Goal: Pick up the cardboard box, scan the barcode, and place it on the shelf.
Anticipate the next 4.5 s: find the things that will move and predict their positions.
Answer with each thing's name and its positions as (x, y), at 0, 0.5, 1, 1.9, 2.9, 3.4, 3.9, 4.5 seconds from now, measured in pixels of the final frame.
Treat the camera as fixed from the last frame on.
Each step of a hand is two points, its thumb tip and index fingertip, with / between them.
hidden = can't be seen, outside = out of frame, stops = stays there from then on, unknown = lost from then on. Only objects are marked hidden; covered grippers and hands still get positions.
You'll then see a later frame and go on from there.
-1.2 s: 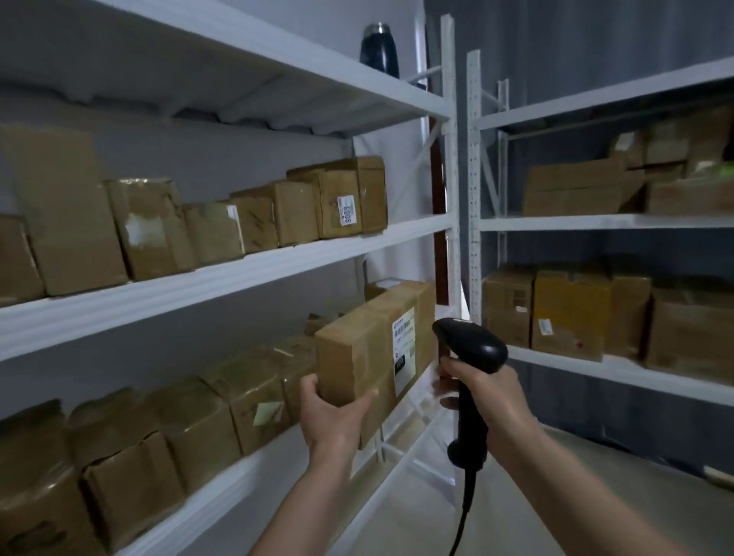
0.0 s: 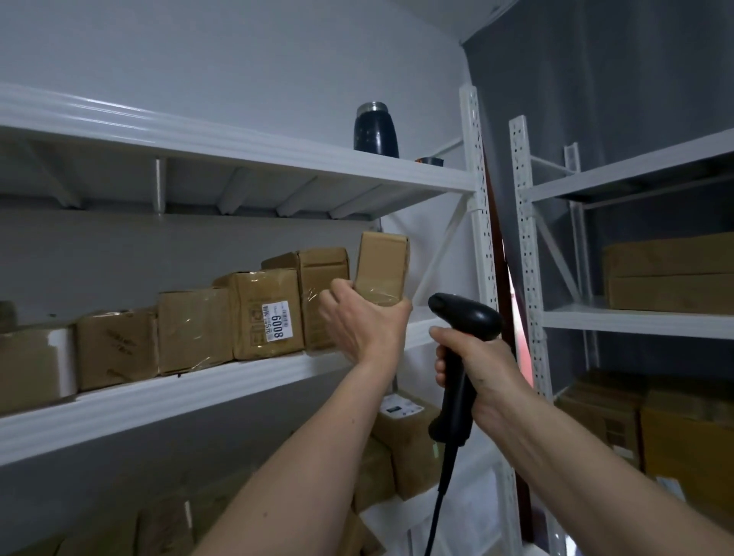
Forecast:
narrow cardboard box with white label: (380, 277) (374, 280) (369, 288) (368, 294) hidden hidden hidden hidden
black corded barcode scanner: (460, 355) (451, 351) (456, 359) (437, 381) outside outside hidden hidden
left hand: (409, 295)/(357, 284) (395, 292)/(351, 286) (394, 297)/(348, 301) (366, 326)/(359, 334) outside unknown
right hand: (426, 335)/(428, 337) (423, 339)/(427, 345) (429, 350)/(435, 354) (411, 370)/(414, 374) outside unknown

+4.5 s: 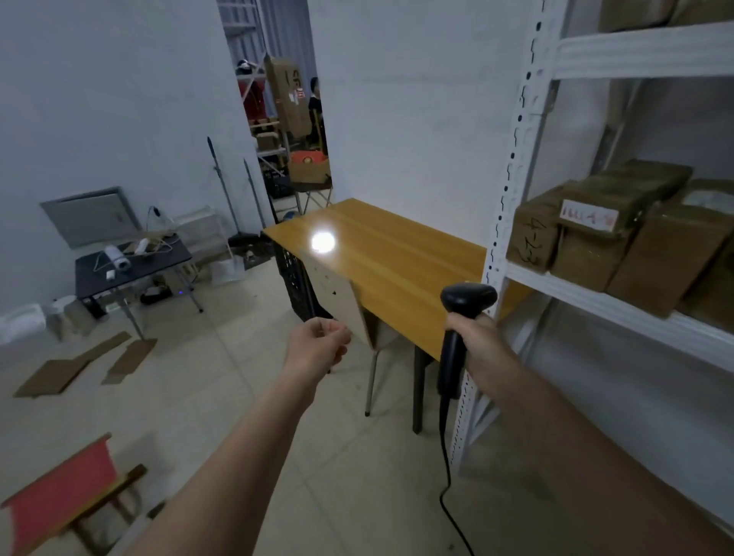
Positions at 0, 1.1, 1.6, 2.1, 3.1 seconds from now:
black corded barcode scanner: (459, 330) (432, 263) (416, 260) (443, 277) (455, 309)
left hand: (345, 334)/(345, 334) (385, 237)/(384, 237) (374, 227)/(374, 228) (394, 236)/(394, 237) (410, 260)/(412, 257)
right hand: (439, 324)/(444, 319) (420, 250)/(429, 259) (406, 249)/(420, 257) (431, 274)/(439, 279) (442, 302)/(461, 315)

